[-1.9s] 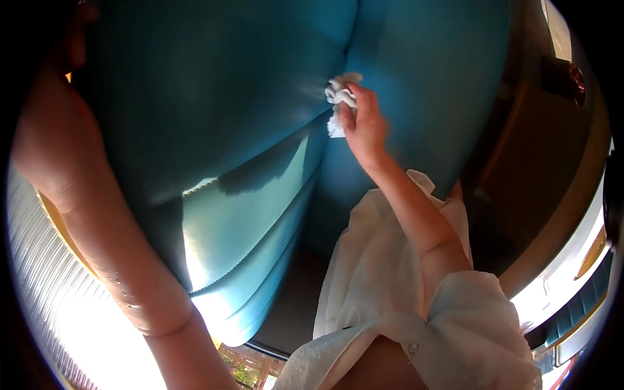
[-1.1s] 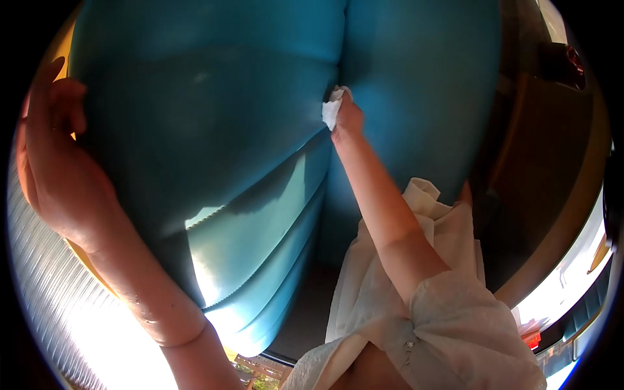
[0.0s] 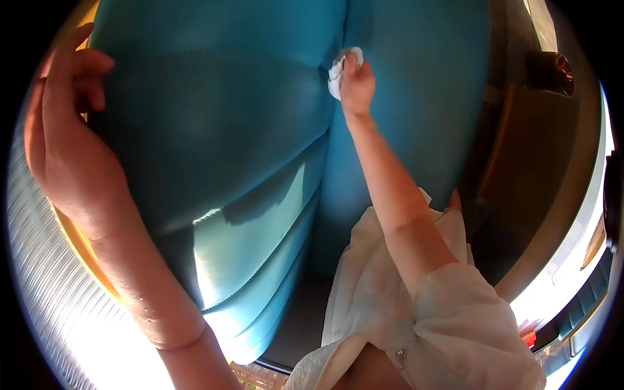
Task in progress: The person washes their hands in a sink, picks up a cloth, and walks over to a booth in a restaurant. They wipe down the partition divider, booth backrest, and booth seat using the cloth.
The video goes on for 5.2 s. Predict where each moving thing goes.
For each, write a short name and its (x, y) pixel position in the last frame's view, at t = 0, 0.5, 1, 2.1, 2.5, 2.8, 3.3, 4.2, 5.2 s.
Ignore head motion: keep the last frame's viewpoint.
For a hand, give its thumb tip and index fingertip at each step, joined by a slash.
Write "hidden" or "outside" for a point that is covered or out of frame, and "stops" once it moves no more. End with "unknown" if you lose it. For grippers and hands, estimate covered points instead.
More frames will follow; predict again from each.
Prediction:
white cleaning cloth: (341, 71) (340, 83) (286, 112) (283, 61) (287, 100) (334, 85) (337, 99) (328, 145) (154, 257)
left hand: (60, 67)/(92, 25) (60, 80)/(89, 36) (61, 55)/(97, 23) unknown
right hand: (349, 56)/(340, 65) (350, 67)/(342, 73) (293, 91)/(287, 99) (283, 36)/(286, 52) (280, 107)/(288, 98) (343, 66)/(332, 73) (344, 83)/(338, 87) (330, 123)/(332, 118) (153, 266)/(154, 256)

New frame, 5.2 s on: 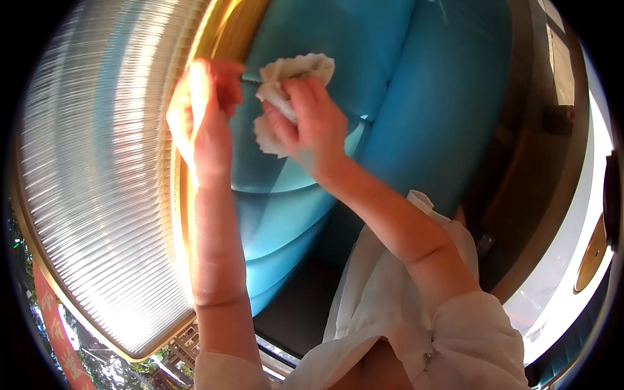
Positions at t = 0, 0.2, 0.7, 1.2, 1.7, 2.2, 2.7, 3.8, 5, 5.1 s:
white cleaning cloth: (282, 97) (268, 97) (348, 85) (363, 106) (322, 133) (239, 70) (362, 114) (356, 151) (337, 149) (326, 143)
left hand: (196, 61)/(237, 71) (207, 112)/(239, 123) (171, 140)/(238, 107) (139, 161)/(194, 113) (115, 201)/(148, 130) (156, 132)/(202, 103) (165, 115)/(210, 110) (174, 116)/(212, 122) (236, 102)/(250, 115) (241, 102)/(253, 115)
right hand: (271, 107)/(286, 95) (267, 105)/(272, 93) (333, 82)/(345, 81) (364, 94)/(370, 94) (322, 135)/(329, 129) (269, 92)/(286, 80) (366, 106)/(361, 112) (357, 144)/(359, 141) (338, 133)/(328, 135) (324, 126)/(318, 130)

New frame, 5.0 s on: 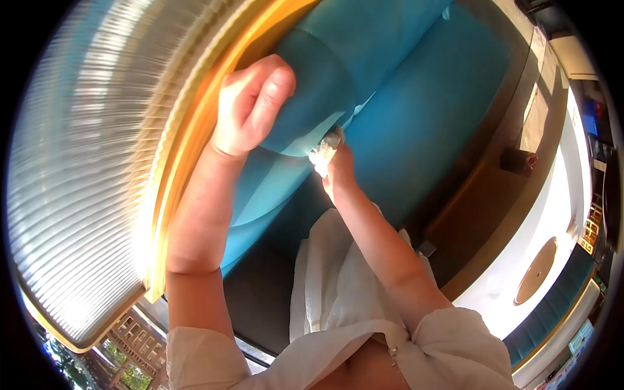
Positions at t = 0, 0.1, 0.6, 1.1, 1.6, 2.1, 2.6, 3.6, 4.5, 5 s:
white cleaning cloth: (326, 151) (324, 144) (293, 123) (372, 229) (264, 277) (273, 235) (230, 275) (260, 243) (225, 265) (262, 231)
left hand: (294, 76)/(294, 95) (296, 78)/(294, 95) (257, 236)/(261, 223) (360, 237)/(354, 227) (262, 300)/(258, 255) (248, 357)/(242, 355) (264, 353)/(244, 362) (274, 348)/(256, 353) (262, 352)/(250, 357) (262, 351)/(249, 356)
right hand: (332, 137)/(321, 135) (329, 127)/(320, 129) (280, 124)/(271, 131) (354, 242)/(345, 229) (264, 269)/(246, 277) (278, 236)/(272, 244) (241, 274)/(237, 276) (268, 246)/(262, 246) (241, 263)/(233, 272) (278, 226)/(268, 232)

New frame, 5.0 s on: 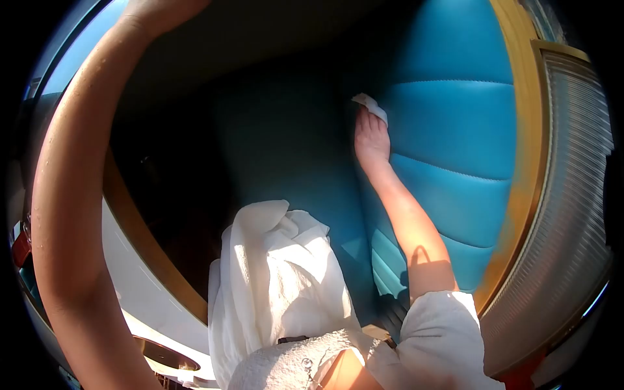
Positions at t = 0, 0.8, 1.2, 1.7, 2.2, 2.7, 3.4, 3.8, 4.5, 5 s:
white cleaning cloth: (371, 106) (360, 158) (356, 175) (485, 178) (392, 196) (388, 222) (362, 225) (380, 236) (307, 319) (282, 326)

